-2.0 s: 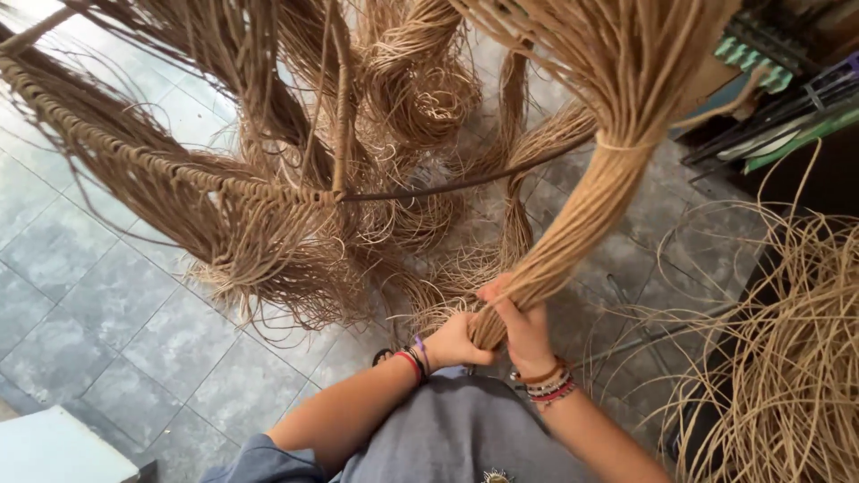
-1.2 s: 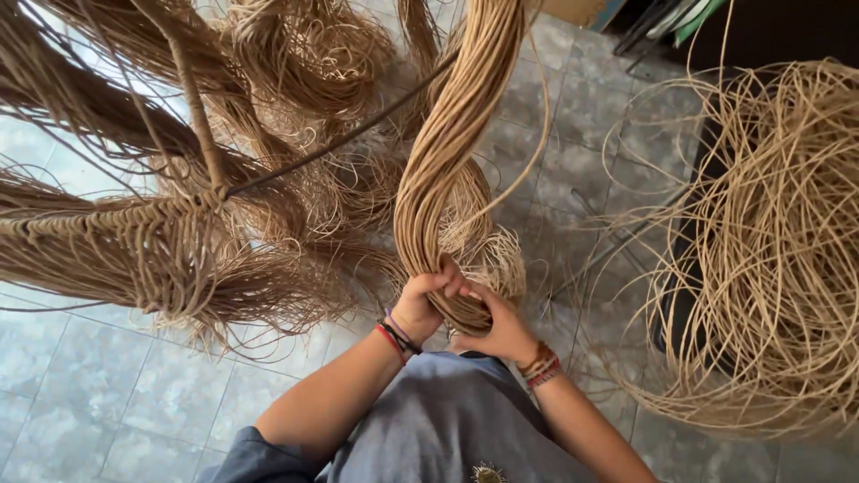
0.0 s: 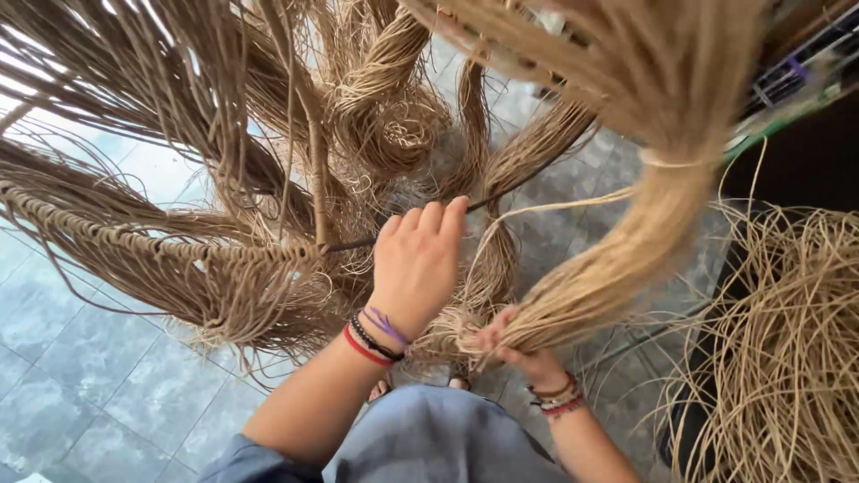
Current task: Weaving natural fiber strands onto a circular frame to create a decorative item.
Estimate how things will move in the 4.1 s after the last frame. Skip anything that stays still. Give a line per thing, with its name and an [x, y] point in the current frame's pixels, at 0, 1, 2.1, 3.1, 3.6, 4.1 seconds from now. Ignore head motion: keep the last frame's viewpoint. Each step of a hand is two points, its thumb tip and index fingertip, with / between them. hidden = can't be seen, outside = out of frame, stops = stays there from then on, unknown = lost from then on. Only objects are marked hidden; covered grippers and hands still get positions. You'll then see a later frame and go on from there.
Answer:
long tied bundle of tan fiber strands: [631, 248] [694, 251] [610, 246] [686, 199] [651, 65] [534, 96]
left hand: [460, 234]/[462, 202] [440, 221]/[455, 186] [453, 340]/[452, 318] [455, 241]/[474, 201] [404, 222]/[392, 163] [397, 207]/[360, 180]
right hand: [484, 355]/[493, 330] [540, 319]/[513, 280] [475, 343]/[473, 309] [501, 307]/[500, 303] [496, 129]/[486, 87] [442, 154]/[437, 93]

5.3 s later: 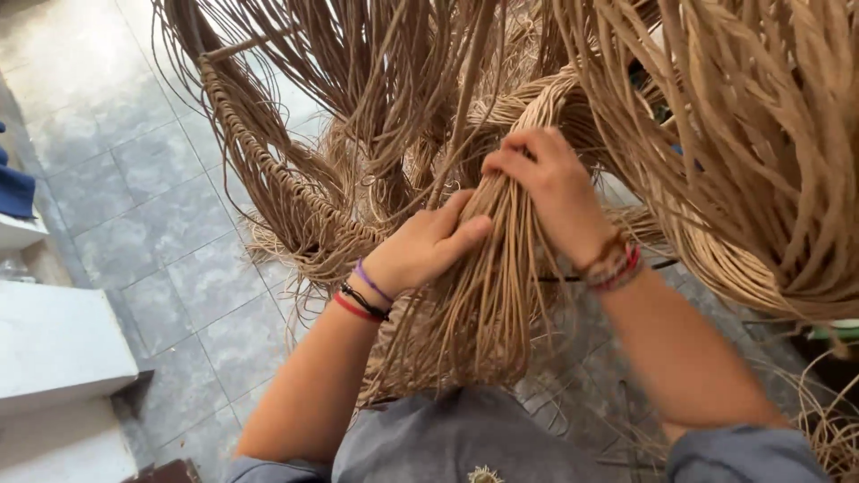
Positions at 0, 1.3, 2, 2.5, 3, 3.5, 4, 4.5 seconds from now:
long tied bundle of tan fiber strands: [564, 121] [559, 192] [543, 220] [551, 216] [584, 235] [580, 236] [627, 247] [620, 255]
left hand: [494, 224]/[490, 204] [497, 200]/[468, 214] [513, 258]/[446, 269] [511, 245]/[446, 260] [471, 227]/[461, 232] [466, 319]/[427, 246] [514, 280]/[531, 246] [458, 292]/[451, 271]
right hand: [496, 177]/[490, 169] [496, 286]/[510, 294] [530, 230]/[543, 195] [484, 327]/[516, 277] [553, 224]/[513, 192] [543, 267]/[525, 239] [564, 318]/[537, 274] [670, 421]/[652, 356]

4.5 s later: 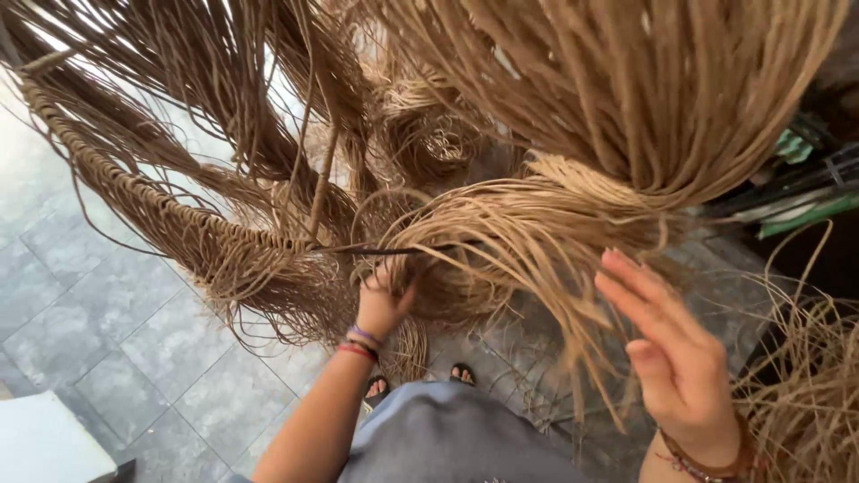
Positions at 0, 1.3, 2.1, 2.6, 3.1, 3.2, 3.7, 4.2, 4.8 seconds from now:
long tied bundle of tan fiber strands: [564, 195] [500, 127] [486, 151] [486, 151] [486, 151] [486, 151] [486, 151] [486, 151] hidden
left hand: [415, 278]/[402, 258] [539, 141]/[486, 59] [488, 235]/[472, 198] [381, 279]/[387, 240] [462, 333]/[482, 323] [502, 357]/[519, 351] outside outside outside
right hand: [631, 337]/[600, 276] [518, 230]/[523, 207] [512, 240]/[516, 222] [443, 251]/[442, 234] [497, 329]/[506, 297] [539, 363]/[548, 334] outside outside outside

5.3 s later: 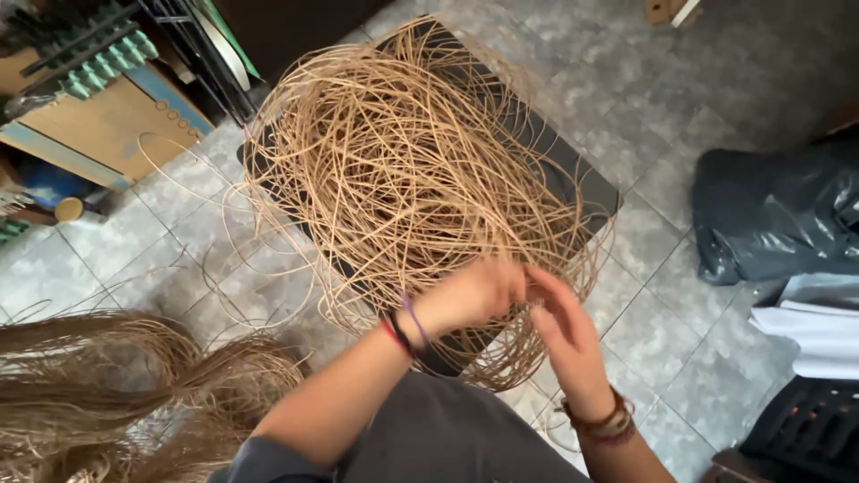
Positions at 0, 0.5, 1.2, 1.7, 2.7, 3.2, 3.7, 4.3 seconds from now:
single tan fiber strand: [523, 295] [513, 277] [524, 261] [523, 252] [501, 256] [479, 305] [476, 443] outside
left hand: [507, 287]/[508, 297] [466, 196]/[489, 204] [513, 222]/[546, 239] [501, 186]/[526, 209] [470, 185]/[508, 199] [383, 233]/[415, 245] [431, 438]/[395, 475] outside
right hand: [531, 307]/[524, 272] [548, 322]/[546, 335] [531, 280]/[520, 279] [538, 289]/[531, 303] [526, 306]/[499, 307] [550, 355]/[524, 360] [524, 398]/[521, 408] outside

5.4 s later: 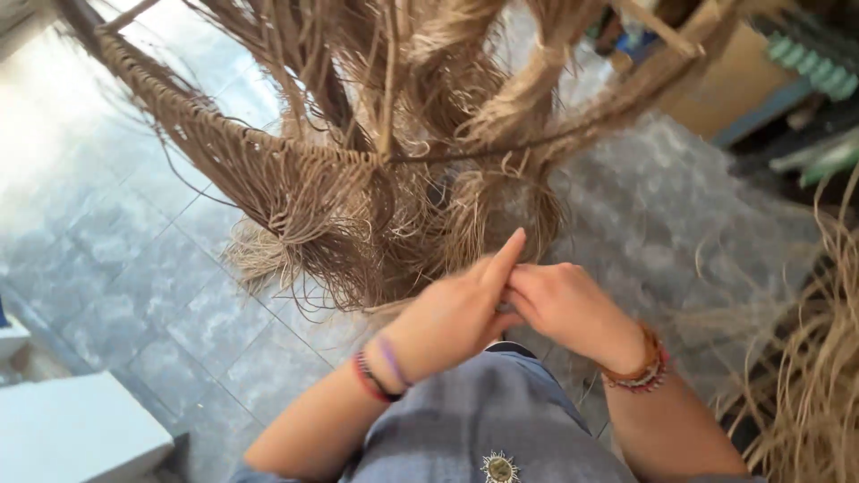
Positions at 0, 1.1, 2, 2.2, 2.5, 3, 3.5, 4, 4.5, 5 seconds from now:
single tan fiber strand: [507, 295] [507, 206] [470, 150] [494, 161] [514, 192] [515, 160] [510, 181] [504, 183] [500, 176] [491, 180]
left hand: [511, 319]/[513, 236] [469, 210]/[477, 200] [484, 190]/[466, 146] [483, 178]/[472, 174] [534, 239]/[517, 243] [514, 144]/[498, 115] [472, 201]/[464, 213] [506, 228]/[487, 179] [468, 213]/[445, 178] [471, 214]/[462, 169]
right hand: [511, 286]/[501, 283] [534, 208]/[542, 217] [493, 148]/[490, 146] [510, 161]/[502, 125] [529, 213]/[508, 204] [528, 180]/[524, 169] [516, 197]/[513, 205] [502, 205]/[505, 211] [500, 198]/[498, 207] [491, 205]/[488, 213]

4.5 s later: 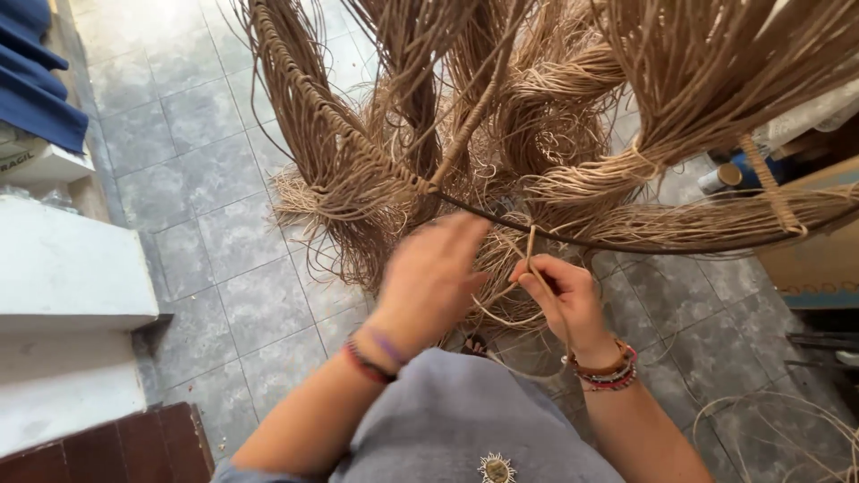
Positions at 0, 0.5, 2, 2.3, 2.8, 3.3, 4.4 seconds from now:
single tan fiber strand: [529, 252] [517, 252] [498, 250] [498, 247] [481, 229] [481, 254] [435, 227]
left hand: [482, 271]/[476, 228] [483, 275]/[495, 229] [354, 281]/[346, 281] [464, 269]/[473, 220] [437, 215]/[470, 240] [460, 159]/[452, 200] [404, 233]/[411, 273]
right hand: [518, 273]/[513, 279] [506, 275]/[501, 281] [491, 275]/[482, 276] [486, 273]/[475, 274] [495, 269]/[489, 261] [499, 274]/[498, 315] [493, 239]/[497, 219]

